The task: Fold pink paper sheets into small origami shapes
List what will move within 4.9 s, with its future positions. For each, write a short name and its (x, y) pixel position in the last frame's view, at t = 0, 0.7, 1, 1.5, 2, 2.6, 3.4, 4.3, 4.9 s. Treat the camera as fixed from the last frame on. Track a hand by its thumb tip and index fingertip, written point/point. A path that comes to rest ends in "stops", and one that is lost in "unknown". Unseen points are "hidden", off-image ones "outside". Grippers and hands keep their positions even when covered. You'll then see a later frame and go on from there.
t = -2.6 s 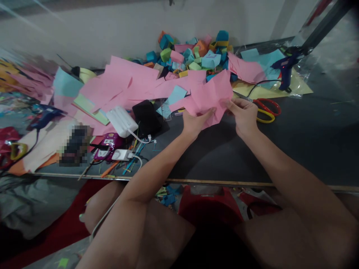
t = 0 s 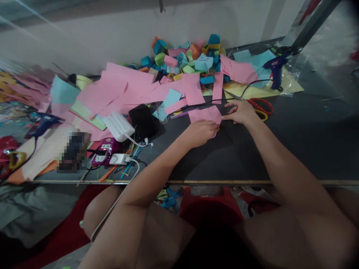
left hand: (209, 131)/(217, 130) (209, 135)/(214, 138) (211, 133)/(215, 135) (210, 135)/(212, 138) (210, 135)/(213, 138) (207, 136)/(210, 140) (208, 136)/(214, 139) unknown
right hand: (219, 119)/(223, 108) (219, 119)/(224, 109) (220, 119)/(224, 109) (221, 119)/(226, 106) (219, 121)/(220, 115) (221, 124)/(221, 124) (221, 121)/(221, 115) (221, 119)/(220, 112) (220, 119)/(221, 108)

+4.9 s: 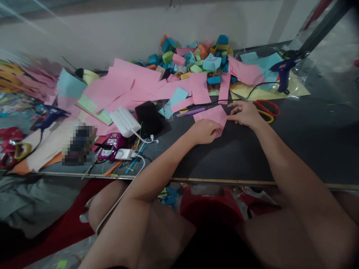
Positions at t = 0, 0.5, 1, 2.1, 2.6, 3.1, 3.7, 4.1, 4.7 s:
creased pink paper sheet: (213, 117) (213, 115) (216, 116) (219, 101) stops
left hand: (213, 132)/(221, 132) (218, 135)/(213, 137) (219, 129)/(217, 121) (213, 109)/(205, 102) unknown
right hand: (224, 119)/(226, 108) (225, 119)/(226, 109) (227, 117)/(224, 105) (228, 97)/(226, 92) (228, 96)/(230, 86) (229, 94)/(230, 84) (226, 96)/(228, 86) (223, 99)/(229, 85) (235, 95)/(230, 88)

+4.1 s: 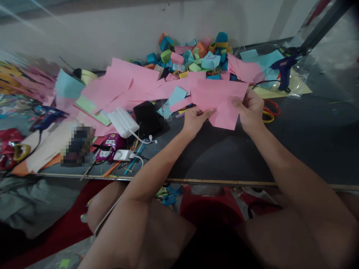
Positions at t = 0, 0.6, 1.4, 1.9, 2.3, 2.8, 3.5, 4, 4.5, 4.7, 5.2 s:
creased pink paper sheet: (220, 101) (219, 101) (211, 103) (218, 111) (217, 112) (217, 112) (217, 112) (218, 112) stops
left hand: (215, 109)/(205, 117) (207, 98)/(195, 116) (200, 105)/(197, 113) (209, 123)/(211, 122) (214, 128)/(215, 129) (214, 126)/(217, 129) (210, 131)/(218, 132) (215, 132)/(214, 133) (214, 132)/(214, 134) (213, 133)/(214, 134) (218, 130)/(219, 124)
right hand: (222, 98)/(228, 83) (235, 94)/(230, 87) (220, 121)/(214, 123) (221, 123)/(220, 125) (221, 119)/(221, 118) (220, 118)/(220, 117) (220, 117)/(220, 116) (215, 117)/(219, 106) (220, 121)/(244, 89) (227, 117)/(257, 85) (225, 113)/(227, 99)

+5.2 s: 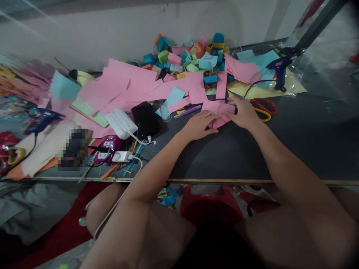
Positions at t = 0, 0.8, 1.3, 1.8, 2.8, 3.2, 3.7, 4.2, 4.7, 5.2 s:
creased pink paper sheet: (218, 113) (214, 93) (212, 89) (208, 99) (209, 99) (209, 98) (207, 97) stops
left hand: (217, 130)/(217, 123) (210, 104)/(203, 109) (211, 104)/(203, 109) (211, 105)/(205, 104) (213, 106)/(205, 103) (212, 107)/(204, 103) (212, 106)/(204, 99) (211, 105)/(204, 101) (213, 107)/(202, 99) (212, 104)/(202, 98)
right hand: (223, 112)/(225, 99) (220, 100)/(221, 98) (220, 98)/(224, 91) (216, 106)/(219, 109) (218, 99)/(223, 112) (222, 97)/(222, 107) (222, 99)/(221, 105) (218, 105)/(220, 111) (218, 102)/(221, 112) (216, 105)/(220, 113)

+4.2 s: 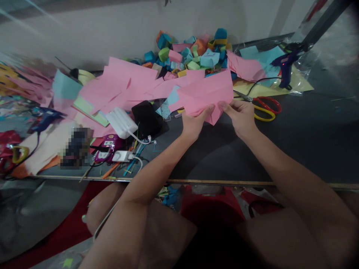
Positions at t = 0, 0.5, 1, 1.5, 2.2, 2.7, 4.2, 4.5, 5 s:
creased pink paper sheet: (208, 95) (208, 95) (207, 94) (209, 96) (210, 97) (210, 96) (202, 126) (200, 109) (212, 89)
left hand: (213, 104)/(206, 99) (214, 106)/(203, 98) (214, 103)/(203, 97) (214, 106)/(205, 97) (213, 107)/(206, 99) (206, 98)/(200, 98) (208, 106)/(205, 110) (205, 100)/(197, 92) (215, 103)/(210, 114)
right hand: (220, 104)/(222, 111) (220, 101)/(223, 111) (218, 104)/(222, 112) (216, 106)/(218, 109) (216, 108)/(216, 108) (222, 100)/(222, 110) (205, 131)/(215, 136) (205, 122)/(216, 128) (216, 102)/(218, 112)

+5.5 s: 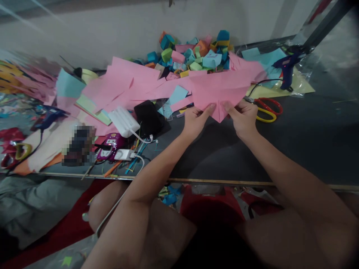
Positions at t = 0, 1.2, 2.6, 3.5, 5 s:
creased pink paper sheet: (219, 92) (219, 96) (219, 95) (221, 101) (221, 114)
right hand: (221, 100)/(223, 111) (215, 105)/(221, 113) (217, 103)/(221, 110) (216, 109)/(222, 111) (221, 121)/(222, 120)

